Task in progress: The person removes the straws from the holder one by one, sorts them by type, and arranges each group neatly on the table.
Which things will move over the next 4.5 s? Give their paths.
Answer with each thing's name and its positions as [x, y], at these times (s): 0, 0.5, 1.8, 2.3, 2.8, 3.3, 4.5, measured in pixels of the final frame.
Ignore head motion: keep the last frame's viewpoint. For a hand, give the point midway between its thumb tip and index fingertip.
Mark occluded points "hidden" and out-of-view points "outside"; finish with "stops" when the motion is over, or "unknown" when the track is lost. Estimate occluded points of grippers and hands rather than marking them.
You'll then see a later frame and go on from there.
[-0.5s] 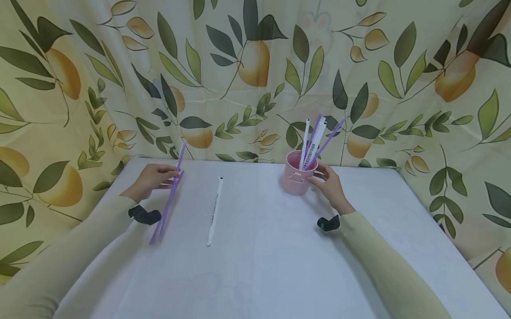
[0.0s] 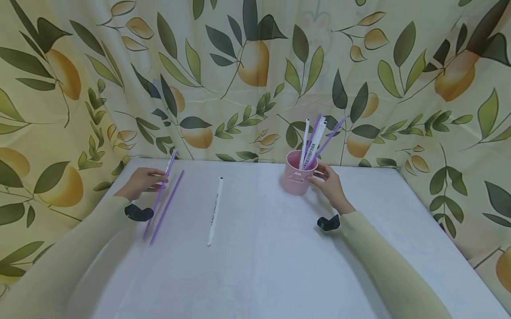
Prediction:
purple straw: [160, 195] [155, 197] [155, 204] stops
left hand: [176, 177] [172, 180] [174, 188] [173, 188] [172, 189] [170, 188] [174, 178]

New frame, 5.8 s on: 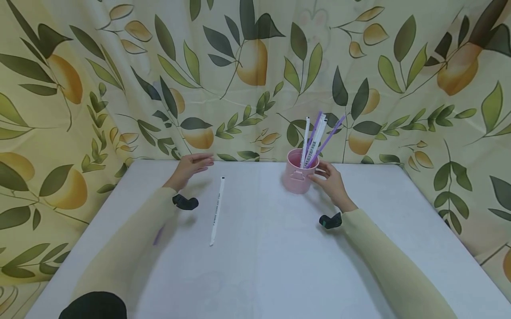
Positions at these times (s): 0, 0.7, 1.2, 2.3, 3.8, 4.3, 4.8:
purple straw: [321, 147] [321, 147] [321, 147] [321, 147] [328, 155] [327, 155] [321, 148]
left hand: [221, 158] [254, 151] [277, 147] [314, 145] [331, 157] [332, 160] [329, 153]

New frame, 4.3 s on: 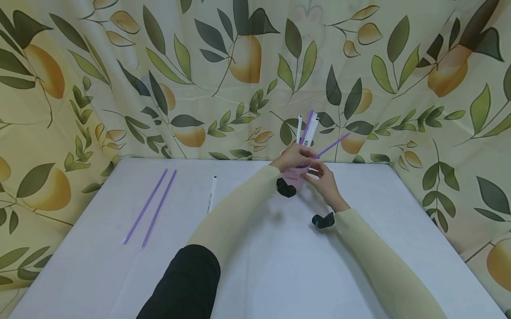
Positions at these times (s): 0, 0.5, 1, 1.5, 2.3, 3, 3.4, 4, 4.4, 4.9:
purple straw: [320, 154] [314, 147] [304, 139] [287, 127] [251, 120] [229, 146] [214, 161] [175, 168] [154, 177] [139, 185]
left hand: [325, 159] [322, 153] [314, 140] [299, 127] [261, 114] [242, 139] [227, 151] [187, 160] [170, 168] [153, 176]

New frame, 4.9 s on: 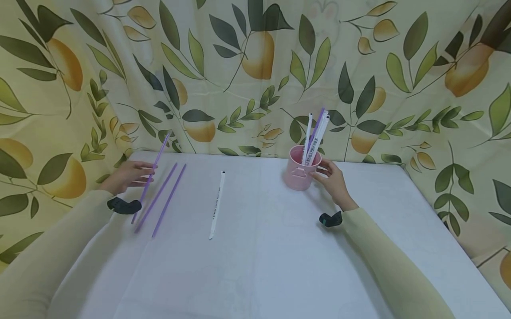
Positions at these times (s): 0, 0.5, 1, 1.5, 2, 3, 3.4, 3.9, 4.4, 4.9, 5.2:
purple straw: [150, 178] [150, 187] [150, 192] [149, 192] [148, 191] [153, 192] [155, 192] [154, 191] [158, 189] stops
left hand: [165, 170] [158, 179] [157, 185] [158, 185] [159, 185] [161, 185] [163, 185] [156, 182] [155, 176] [156, 167] [157, 163]

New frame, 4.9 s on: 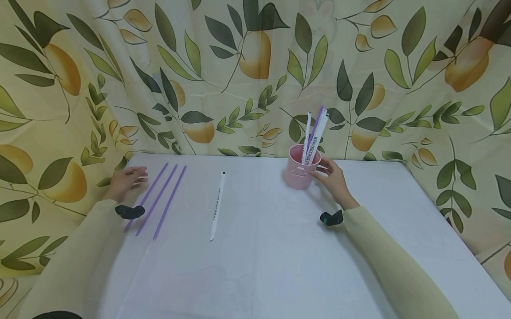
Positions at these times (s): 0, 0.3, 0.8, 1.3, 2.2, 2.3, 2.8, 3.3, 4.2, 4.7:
white paper-wrapped straw: [306, 144] [306, 144] [306, 144] [306, 144] [306, 144] [306, 144] [306, 144] [306, 144] [306, 144] [318, 144]
left hand: [156, 169] [157, 165] [164, 161] [179, 154] [226, 138] [232, 136] [264, 131] [296, 131] [318, 140] [327, 146]

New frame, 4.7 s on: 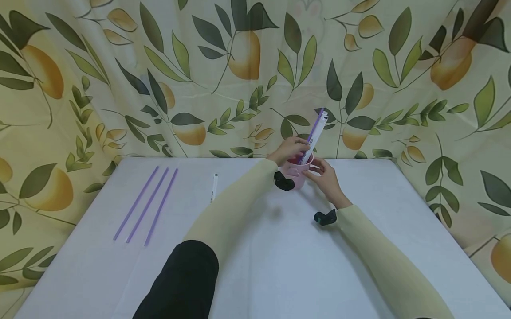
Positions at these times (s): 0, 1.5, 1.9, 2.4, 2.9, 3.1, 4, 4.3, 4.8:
white paper-wrapped straw: [310, 144] [308, 144] [307, 136] [305, 121] [293, 113] [286, 112] [256, 150] [243, 164] [218, 182]
left hand: [318, 146] [319, 145] [319, 133] [316, 116] [303, 107] [296, 109] [266, 141] [254, 153] [229, 170]

